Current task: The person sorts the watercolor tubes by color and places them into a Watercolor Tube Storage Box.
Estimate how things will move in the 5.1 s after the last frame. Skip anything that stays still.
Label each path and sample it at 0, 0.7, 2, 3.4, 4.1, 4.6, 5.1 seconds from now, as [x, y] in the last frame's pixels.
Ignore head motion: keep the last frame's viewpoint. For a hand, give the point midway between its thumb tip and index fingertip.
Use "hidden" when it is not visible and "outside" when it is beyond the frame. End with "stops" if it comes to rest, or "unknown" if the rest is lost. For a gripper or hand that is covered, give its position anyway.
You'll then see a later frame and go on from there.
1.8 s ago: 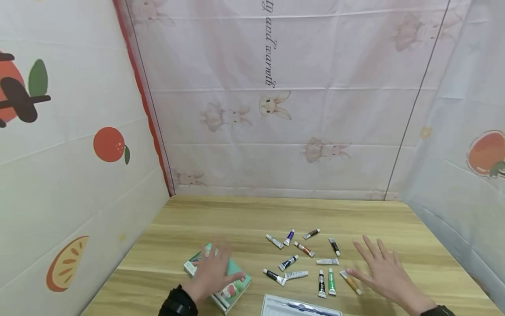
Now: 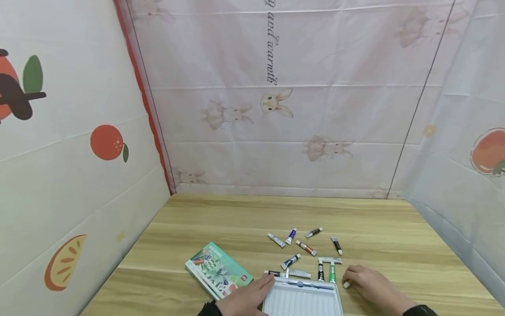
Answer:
ochre paint tube: [350, 281] [340, 287] hidden [332, 306] stops
bright green paint tube: [332, 273] [332, 273] [332, 273] [333, 276] [340, 278] [342, 282] [342, 282]
right hand: [341, 283] [333, 288] outside [327, 275] [335, 277] stops

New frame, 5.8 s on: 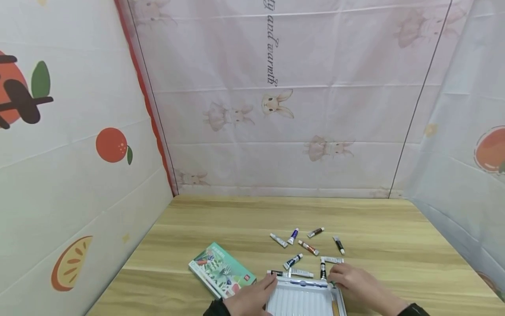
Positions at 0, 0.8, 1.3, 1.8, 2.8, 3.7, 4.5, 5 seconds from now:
bright green paint tube: [335, 284] [324, 305] [327, 305] stops
black paint tube: [339, 245] [339, 245] [339, 245] [339, 245] [340, 245] [344, 255] [335, 273] [323, 292]
right hand: [327, 281] [316, 308] [323, 315] [322, 315] [338, 252] [337, 256] [326, 275] [314, 296]

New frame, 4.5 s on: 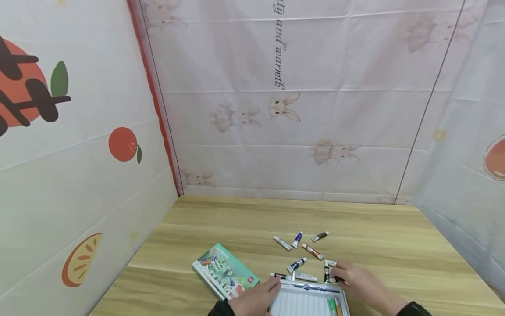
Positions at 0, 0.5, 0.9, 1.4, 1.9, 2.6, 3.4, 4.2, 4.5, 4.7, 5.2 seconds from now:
black paint tube: [339, 278] [327, 297] [325, 310] [327, 308] [327, 308] [329, 312] stops
dark green paint tube: [327, 274] [327, 274] [327, 274] [327, 274] [327, 274] [325, 272] [332, 281] [323, 279] [318, 287] [317, 296] [322, 309]
right hand: [330, 279] [318, 300] [314, 315] outside outside [323, 273] [326, 280] [314, 280] [309, 290] [308, 299] [316, 310]

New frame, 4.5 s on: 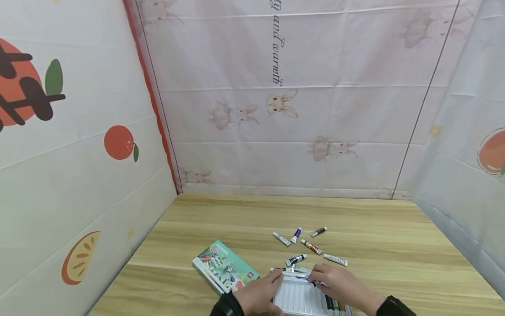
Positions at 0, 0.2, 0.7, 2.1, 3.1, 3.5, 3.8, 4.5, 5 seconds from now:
dark green paint tube: [316, 282] [316, 290] [321, 302] stops
black paint tube: [281, 269] [281, 269] [281, 269] [281, 269] [278, 270] [279, 274] [277, 272] [299, 265] [307, 287]
right hand: [308, 285] [307, 293] [315, 304] [289, 272] [273, 269] [272, 273] [271, 273] [291, 269] [299, 290]

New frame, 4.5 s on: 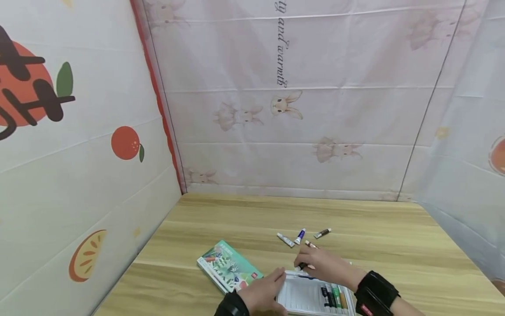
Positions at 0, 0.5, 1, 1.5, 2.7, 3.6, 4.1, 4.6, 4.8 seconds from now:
black paint tube: [303, 265] [311, 287] [318, 296] [322, 302] [320, 298] stops
white paint tube: [341, 261] [341, 261] [341, 261] [341, 261] [339, 259] [335, 262] [332, 260] [324, 270] [320, 276]
right hand: [295, 269] [303, 291] [310, 299] [316, 301] [326, 260] [330, 261] [327, 261] [318, 269] [315, 275]

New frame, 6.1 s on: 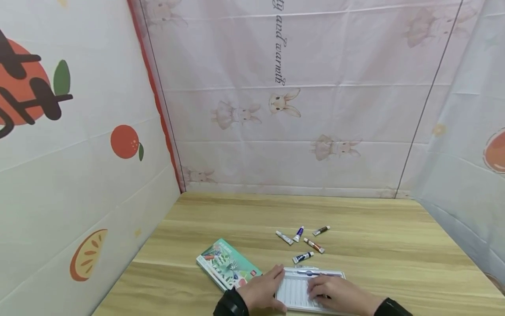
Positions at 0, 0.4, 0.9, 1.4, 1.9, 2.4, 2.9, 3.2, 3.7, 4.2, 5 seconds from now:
red-brown paint tube: [314, 246] [314, 246] [309, 242] [312, 244] [310, 250] [306, 263] [306, 280] [304, 289] [306, 296] [308, 297] [308, 291]
right hand: [308, 299] [305, 285] [305, 243] [306, 245] [307, 251] [301, 265] [299, 280] [296, 289] [299, 293] [302, 298] [302, 260]

